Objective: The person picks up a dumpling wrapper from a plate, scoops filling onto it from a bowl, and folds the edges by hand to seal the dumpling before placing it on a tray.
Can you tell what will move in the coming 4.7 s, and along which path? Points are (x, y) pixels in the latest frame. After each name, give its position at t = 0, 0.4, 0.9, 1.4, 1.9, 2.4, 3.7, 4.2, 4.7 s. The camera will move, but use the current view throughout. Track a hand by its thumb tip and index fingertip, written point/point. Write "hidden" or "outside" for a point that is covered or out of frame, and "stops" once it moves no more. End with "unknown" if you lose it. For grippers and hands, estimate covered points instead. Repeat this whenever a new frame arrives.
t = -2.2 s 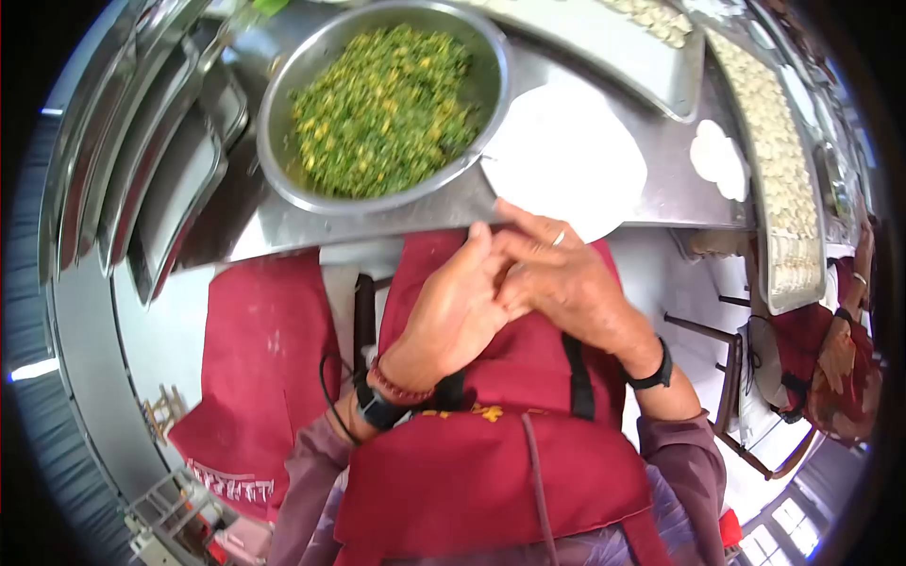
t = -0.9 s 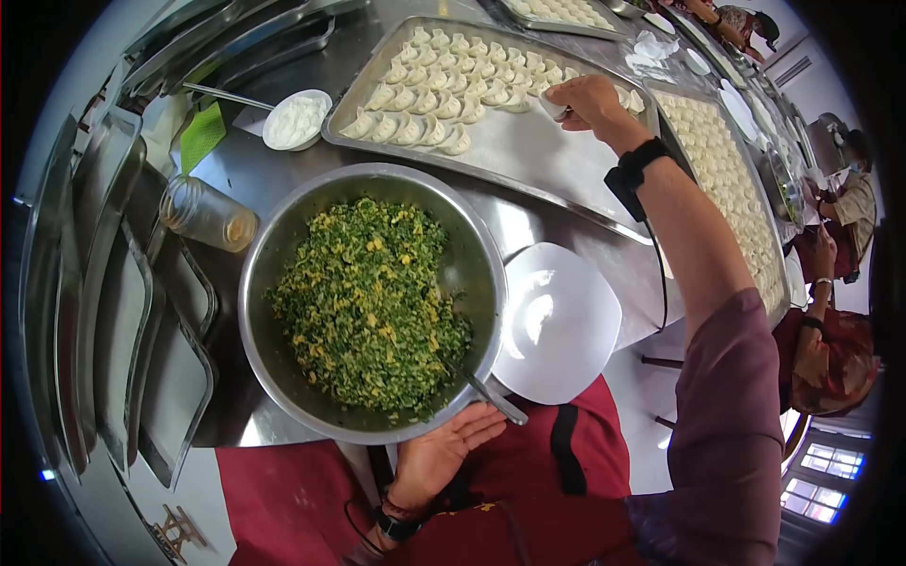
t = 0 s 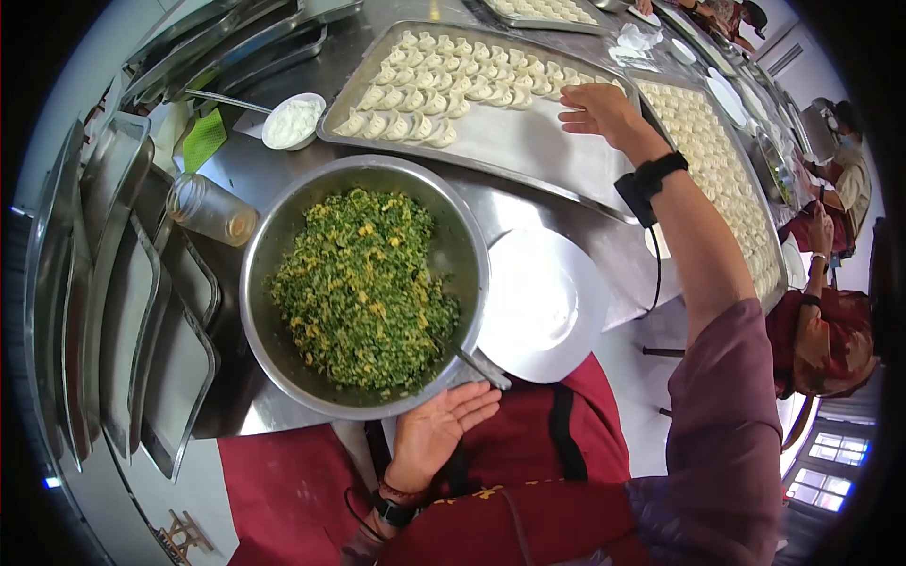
round white dumpling wrapper: (667, 239) (667, 239) (659, 237) (664, 241) (560, 409) (469, 446) (362, 425) (357, 398) (349, 387)
metal filling spoon: (478, 366) (478, 366) (478, 366) (478, 366) (478, 366) (478, 366) (448, 294) (430, 299) (406, 409)
left hand: (434, 382)/(476, 386) (461, 397)/(502, 400) (487, 402)/(519, 403) (504, 396)/(533, 396) (522, 401)/(556, 388) (449, 441)/(474, 410) (318, 422)/(358, 385) (309, 392)/(351, 358) (298, 377)/(333, 341)
right hand: (569, 89)/(564, 94) (679, 204)/(671, 201) (660, 227)/(667, 216) (669, 227)/(671, 224) (578, 384)/(574, 368) (516, 383)/(519, 347) (502, 279)/(475, 275) (509, 280)/(474, 277) (467, 451)/(448, 425)

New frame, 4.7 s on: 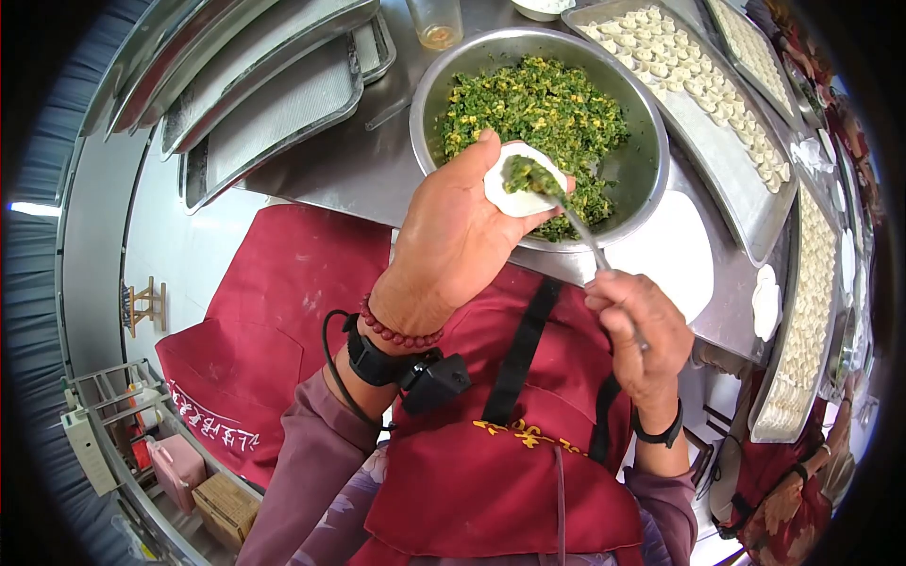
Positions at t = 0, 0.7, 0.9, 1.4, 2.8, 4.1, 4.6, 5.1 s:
round white dumpling wrapper: (524, 180) (516, 195) (513, 198) (542, 252) (599, 314) (615, 306) (611, 317) (613, 323)
metal filling spoon: (579, 226) (562, 248) (560, 249) (608, 239) (641, 242) stops
left hand: (487, 135)/(537, 135) (477, 140)/(528, 149) (472, 145)/(522, 151) (498, 195)/(560, 216) (620, 331)/(625, 291) (610, 315)/(624, 280) (621, 325)/(628, 279) (622, 333)/(632, 283)
right hand: (593, 313)/(606, 268) (581, 326)/(586, 297) (590, 326)/(591, 300) (622, 239)/(620, 223) (619, 315)/(628, 303) (639, 313)/(639, 297) (633, 313)/(635, 296) (633, 323)/(631, 313)

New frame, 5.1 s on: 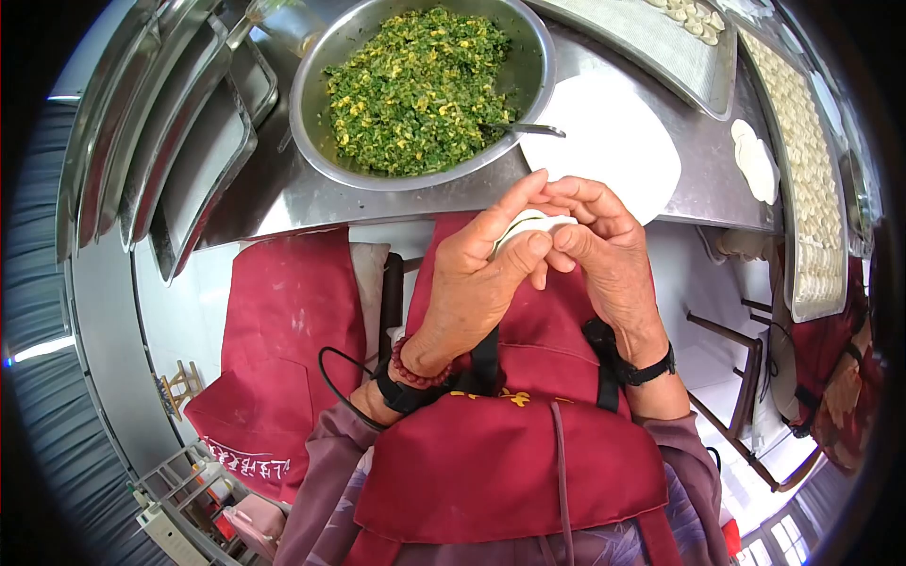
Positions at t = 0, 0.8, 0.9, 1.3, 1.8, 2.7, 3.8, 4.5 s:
round white dumpling wrapper: (534, 228) (531, 250) (530, 246) (521, 260) (513, 254) (522, 253) (540, 259) (540, 255)
left hand: (547, 235)/(543, 177) (498, 204)/(561, 209) (477, 196)/(556, 208) (483, 197)/(554, 225) (477, 193)/(553, 214) (498, 207)/(549, 216) (518, 220)/(548, 230) (508, 215)/(543, 217)
right hand: (560, 219)/(552, 209) (560, 232)/(555, 230) (552, 237)/(553, 231) (535, 262)/(529, 232) (536, 262)/(540, 250) (524, 260)/(522, 234) (524, 259)/(530, 226) (537, 245)/(535, 232)

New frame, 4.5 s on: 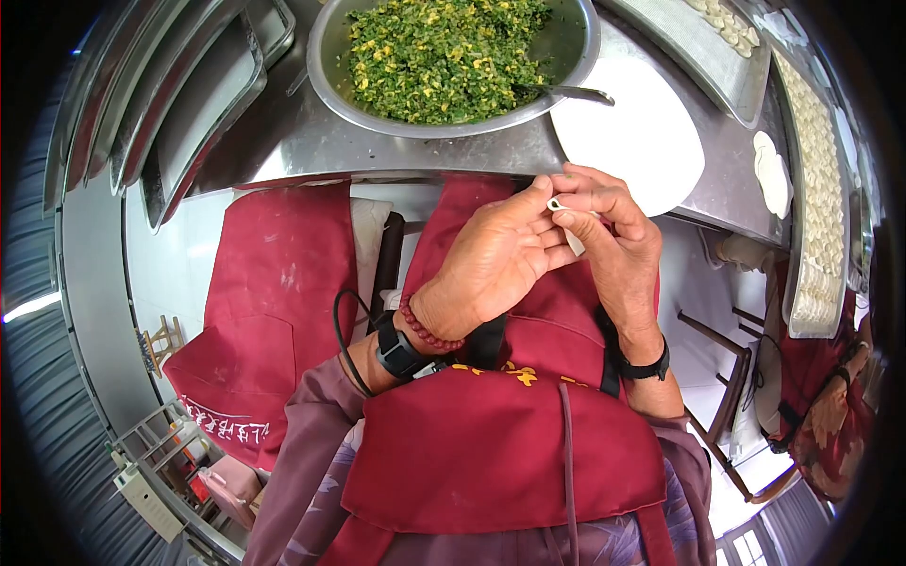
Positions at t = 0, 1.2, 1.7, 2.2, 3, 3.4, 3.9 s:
round white dumpling wrapper: (566, 225) (569, 252) (575, 252) (567, 230) (575, 214) (562, 235) (578, 216)
left hand: (539, 179)/(572, 186) (510, 163)/(570, 189) (510, 165)/(575, 184) (523, 172)/(573, 180) (548, 199)/(574, 200) (548, 203)/(571, 195) (542, 192)/(578, 180)
right hand: (563, 215)/(563, 201) (553, 223)/(545, 209) (555, 226)/(548, 209) (563, 220)/(560, 203) (574, 210)/(568, 183) (567, 227)/(562, 206) (573, 222)/(571, 173)

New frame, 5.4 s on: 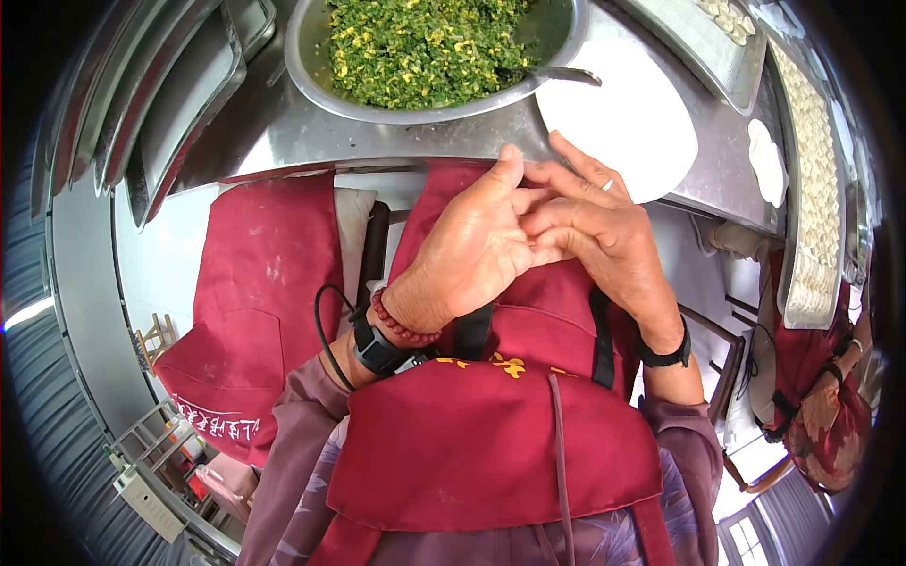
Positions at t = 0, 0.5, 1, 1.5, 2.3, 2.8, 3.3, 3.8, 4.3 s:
round white dumpling wrapper: hidden (568, 193) (707, 57) outside outside stops
round white dumpling wrapper: hidden (777, 164) (777, 164) (777, 164) (777, 164) (777, 164) (777, 164) (775, 158) (795, 189)
left hand: (500, 143)/(578, 184) (519, 117)/(596, 168) (491, 116)/(525, 139) (477, 131)/(517, 142) (480, 131)/(521, 142) (483, 124)/(522, 141) (523, 150)/(551, 167) (523, 157)/(551, 171) (533, 159)/(558, 175)
right hand: (546, 233)/(541, 222) (590, 210)/(581, 199) (707, 38)/(696, 39) outside outside (730, 7)/(719, 13) (770, 193)/(777, 184) (765, 155)/(772, 155) (811, 207)/(805, 188)

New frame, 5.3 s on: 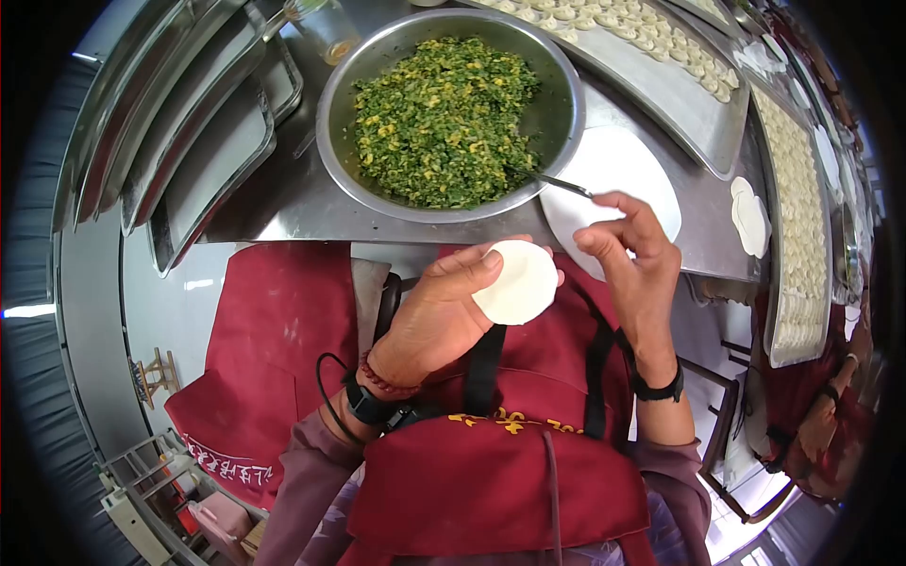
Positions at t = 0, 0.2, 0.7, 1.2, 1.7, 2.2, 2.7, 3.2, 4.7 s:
round white dumpling wrapper: (514, 282) (483, 272) (405, 229) (411, 208) (428, 174) (419, 155) (416, 165) (409, 170) (538, 270)
metal filling spoon: (559, 183) (557, 181) (574, 120) (556, 129) (545, 121) (461, 187) (462, 194) (463, 198) (564, 179)
left hand: (496, 250)/(534, 243) (463, 238)/(497, 219) (375, 199)/(416, 187) (363, 179)/(424, 172) (374, 142)/(439, 135) (363, 117)/(422, 107) (352, 127)/(423, 121) (337, 137)/(416, 125) (470, 199)/(563, 225)
right hand: (581, 233)/(594, 204) (548, 187)/(553, 162) (609, 93)/(598, 112) (608, 113)/(579, 121) (632, 113)/(589, 116) (494, 292)/(493, 236) (509, 310)/(506, 247) (509, 306)/(508, 249) (564, 306)/(576, 282)

